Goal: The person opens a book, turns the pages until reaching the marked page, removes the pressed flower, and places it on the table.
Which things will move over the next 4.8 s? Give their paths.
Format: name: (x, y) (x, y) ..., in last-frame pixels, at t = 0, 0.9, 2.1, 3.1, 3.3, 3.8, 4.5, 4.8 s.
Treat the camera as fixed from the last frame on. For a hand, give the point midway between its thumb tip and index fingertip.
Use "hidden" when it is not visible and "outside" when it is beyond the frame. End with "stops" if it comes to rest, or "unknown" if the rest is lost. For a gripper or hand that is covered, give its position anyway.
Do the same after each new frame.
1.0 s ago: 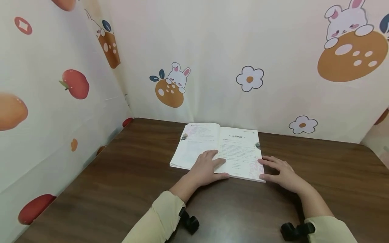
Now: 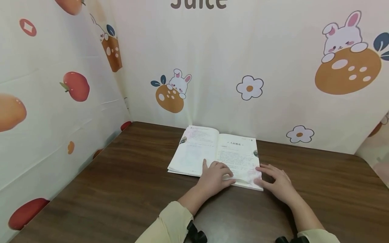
left hand: (234, 181) (221, 165) (174, 166) (223, 169) (224, 170) (227, 175) (229, 176) (231, 178)

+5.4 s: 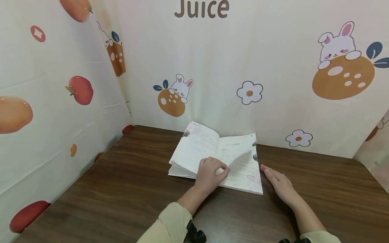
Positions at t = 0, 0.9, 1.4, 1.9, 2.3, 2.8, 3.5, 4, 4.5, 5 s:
left hand: (228, 169) (178, 158) (172, 171) (184, 166) (223, 171) (225, 175) (229, 182) (231, 183) (231, 183) (225, 172)
right hand: (265, 169) (259, 177) (258, 180) (258, 180) (258, 180) (258, 179) (258, 181) (258, 182) (262, 173) (261, 177)

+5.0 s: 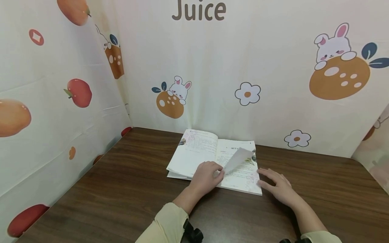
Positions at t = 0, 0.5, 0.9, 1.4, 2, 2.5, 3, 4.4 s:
yellow pressed flower: (249, 160) (249, 160) (249, 160) (249, 160) (249, 160) (249, 160) (249, 161) (269, 159)
left hand: (224, 173) (214, 166) (193, 156) (178, 172) (181, 172) (200, 174) (216, 175) unknown

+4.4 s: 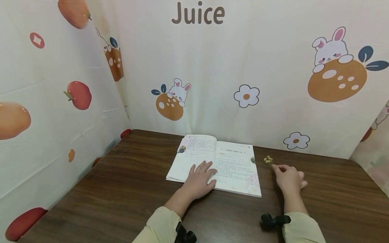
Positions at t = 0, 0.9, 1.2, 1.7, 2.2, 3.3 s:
illustrated paperback book: (215, 165) (215, 165) (215, 165) (214, 165) (218, 164) (233, 168)
right hand: (276, 167) (277, 169) (253, 189) unknown

